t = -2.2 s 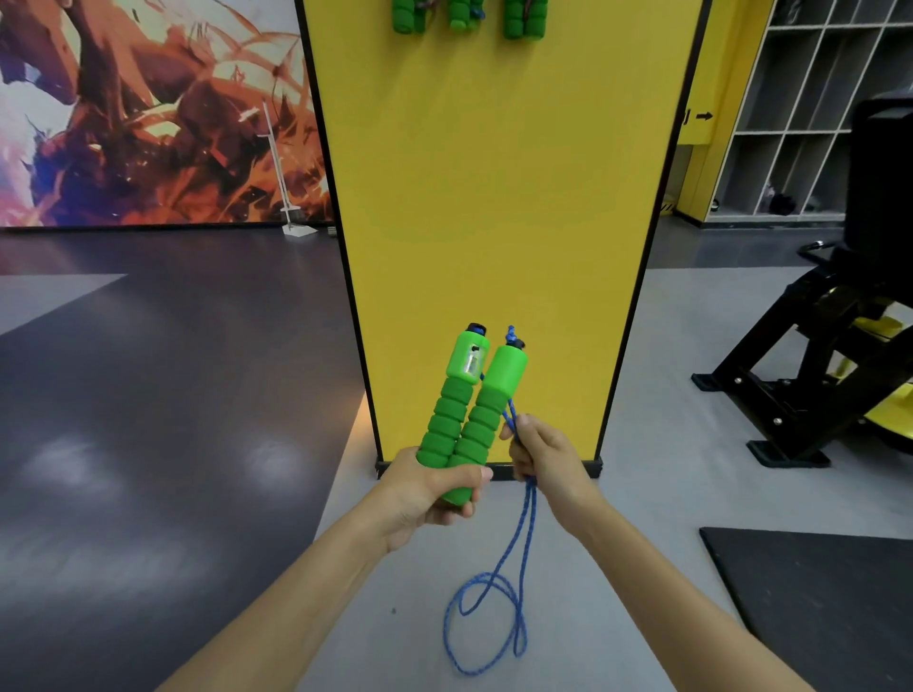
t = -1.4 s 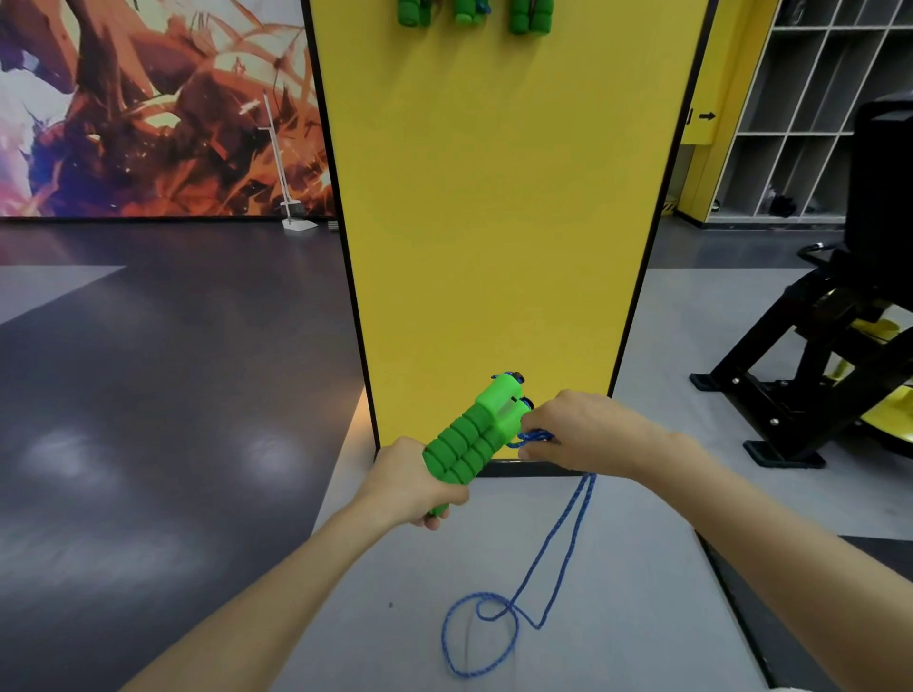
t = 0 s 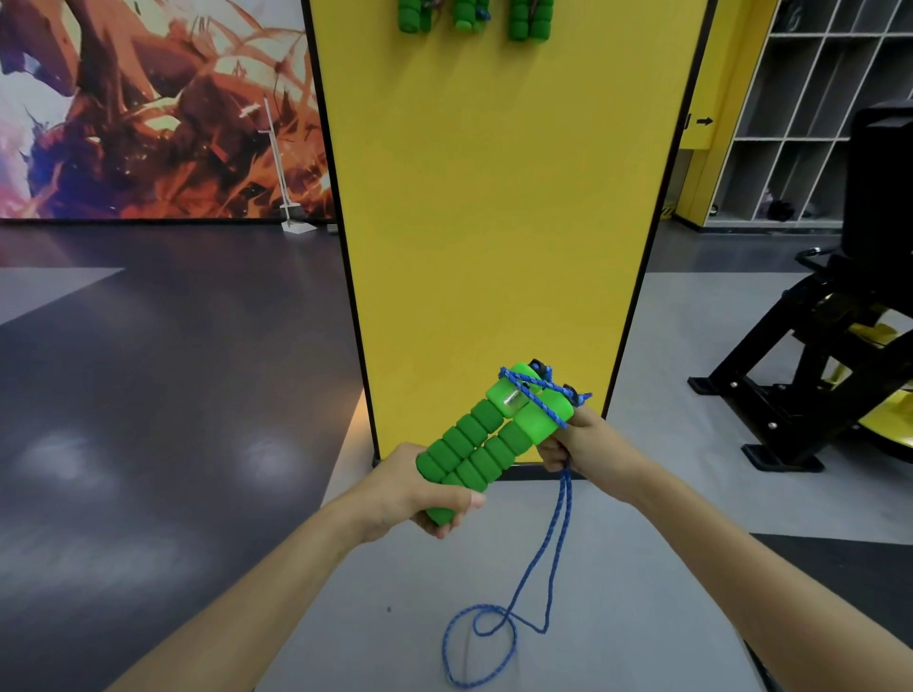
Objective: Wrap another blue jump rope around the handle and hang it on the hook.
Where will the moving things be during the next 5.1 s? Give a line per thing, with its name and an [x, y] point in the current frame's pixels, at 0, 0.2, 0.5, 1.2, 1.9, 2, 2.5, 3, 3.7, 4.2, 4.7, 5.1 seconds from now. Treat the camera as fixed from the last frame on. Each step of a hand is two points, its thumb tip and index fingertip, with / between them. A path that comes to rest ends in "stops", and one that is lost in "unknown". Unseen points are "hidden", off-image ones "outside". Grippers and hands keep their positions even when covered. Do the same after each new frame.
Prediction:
blue jump rope with green handles: [492, 438] [486, 434] [484, 428] [483, 444] [513, 469] [516, 471] [512, 436] [485, 421] [485, 431] [506, 468] [520, 472] [514, 427]
left hand: [487, 504]/[476, 494] [486, 482]/[472, 482] [485, 473]/[466, 475] [469, 488]/[444, 477] [487, 517]/[469, 495] [490, 520]/[478, 500] [506, 495]/[492, 489] [488, 465]/[471, 470] [480, 475]/[453, 471] [472, 512]/[446, 493] [484, 513]/[465, 495] [504, 490]/[489, 478]
right hand: [538, 423]/[554, 437] [544, 424]/[538, 446] [542, 424]/[545, 455] [538, 419]/[553, 419] [518, 398]/[560, 418] [523, 415]/[543, 433] [531, 427]/[556, 436] [534, 421]/[535, 455] [532, 442]/[553, 442] [516, 386]/[540, 400] [513, 421]/[534, 440] [548, 419]/[559, 424]

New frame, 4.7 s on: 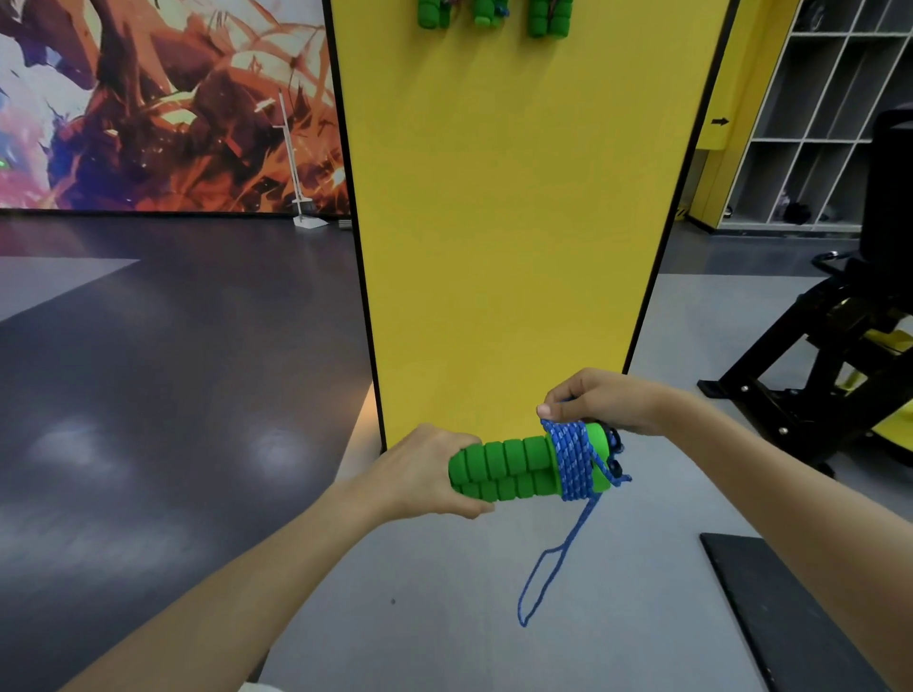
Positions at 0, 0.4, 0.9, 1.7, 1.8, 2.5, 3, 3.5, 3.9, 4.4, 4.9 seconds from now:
blue jump rope with green handles: [531, 467] [526, 422] [497, 404] [495, 434] [500, 442] [538, 471] [527, 416] [508, 404] [494, 404] [494, 426] [529, 472]
left hand: [495, 505]/[476, 487] [515, 483]/[501, 471] [505, 445]/[487, 453] [472, 472]/[450, 454] [474, 479]/[451, 460] [499, 506]/[481, 484] [517, 478]/[505, 466] [513, 452]/[496, 454] [502, 443]/[483, 447] [477, 467]/[452, 454] [491, 500]/[460, 469]
right hand: [525, 416]/[546, 435] [560, 416]/[571, 420] [537, 408]/[537, 438] [530, 425]/[552, 441] [528, 424]/[552, 433] [524, 419]/[554, 444] [532, 430]/[565, 431] [532, 415]/[534, 445] [542, 419]/[540, 450] [526, 430]/[546, 447] [508, 409]/[536, 425]

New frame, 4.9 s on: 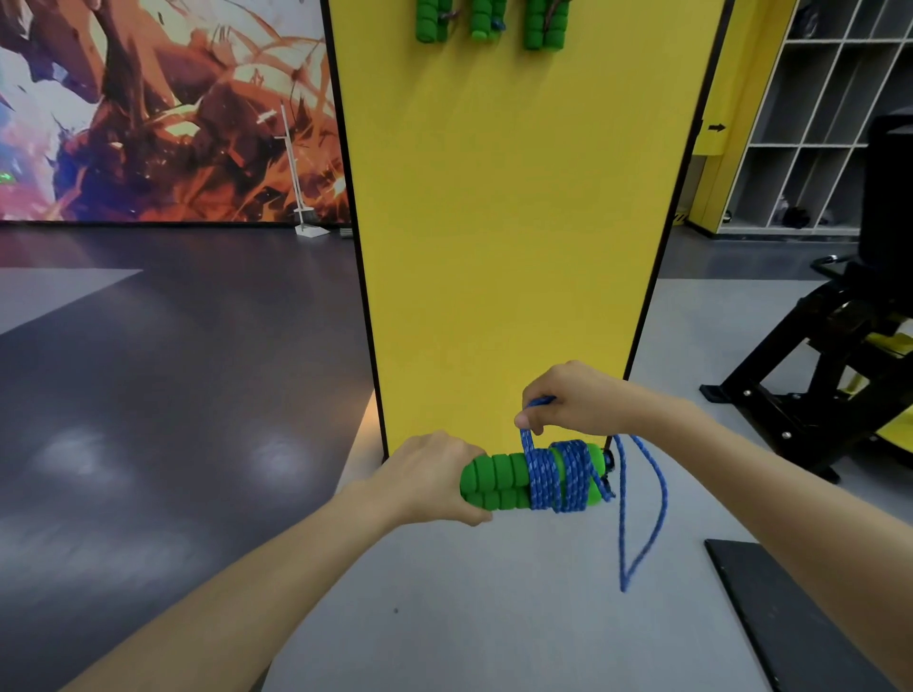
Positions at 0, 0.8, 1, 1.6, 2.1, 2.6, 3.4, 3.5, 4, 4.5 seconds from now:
blue jump rope with green handles: [529, 479] [520, 400] [511, 398] [498, 406] [500, 442] [539, 498] [544, 438] [533, 422] [507, 413] [500, 412]
left hand: [491, 507]/[460, 476] [523, 460]/[514, 460] [519, 449]/[508, 454] [501, 450]/[484, 449] [482, 478]/[449, 463] [503, 527]/[489, 495] [536, 508]/[524, 482] [535, 487]/[519, 472] [518, 448]/[512, 457] [516, 443]/[510, 451]
right hand: [508, 416]/[535, 432] [531, 424]/[552, 432] [527, 409]/[533, 437] [537, 429]/[537, 461] [524, 429]/[547, 449] [505, 419]/[531, 440] [546, 464]/[563, 463] [542, 457]/[558, 457] [528, 433]/[534, 456] [527, 431]/[529, 452]

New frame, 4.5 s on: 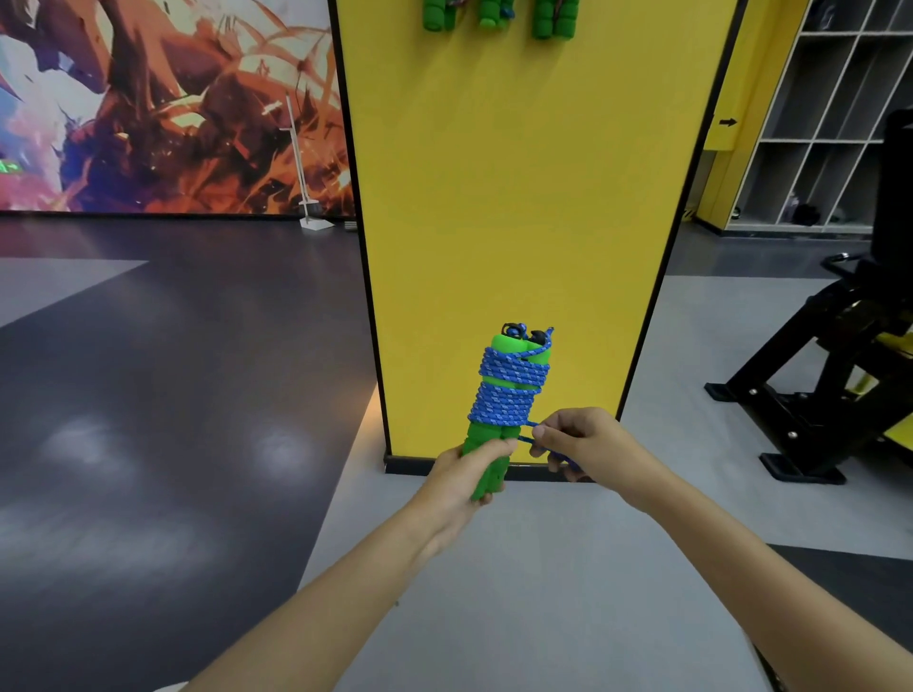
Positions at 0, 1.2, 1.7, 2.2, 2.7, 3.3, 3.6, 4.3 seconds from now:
blue jump rope with green handles: [504, 408] [478, 388] [486, 382] [510, 366] [538, 392] [533, 395] [533, 396] [525, 373]
left hand: [519, 439]/[513, 448] [491, 396]/[511, 408] [520, 406]/[524, 396] [542, 417]/[524, 401] [558, 445]/[541, 417] [557, 455]/[527, 411] [548, 437]/[529, 410] [531, 401]/[524, 385]
right hand: [531, 427]/[533, 449] [499, 451]/[528, 450] [536, 417]/[551, 435] [544, 429]/[545, 447] [569, 416]/[566, 433] [546, 428]/[541, 408] [549, 425]/[541, 406] [537, 396]/[532, 383]

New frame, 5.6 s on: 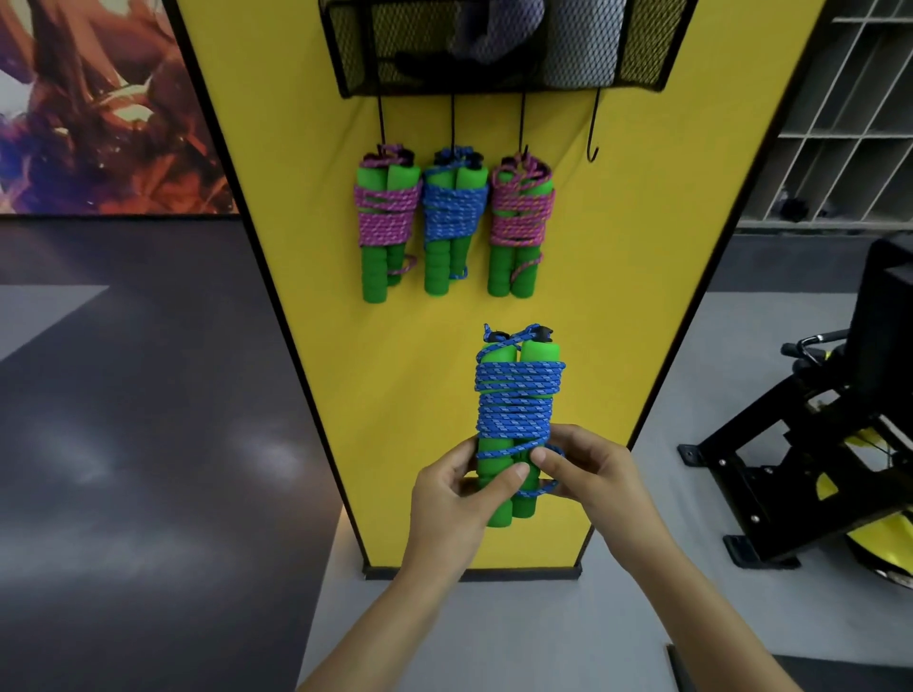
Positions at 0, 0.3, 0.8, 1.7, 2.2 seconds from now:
blue jump rope with green handles: [515, 422] [542, 360] [602, 227] [594, 202] [582, 237]
left hand: [525, 468]/[519, 440] [555, 403]/[549, 377] [616, 265]/[604, 241] [611, 232]/[600, 210] [590, 272]/[585, 252]
right hand: [534, 454]/[524, 432] [561, 391]/[553, 371] [617, 257]/[605, 241] [609, 229]/[597, 216] [593, 265]/[582, 252]

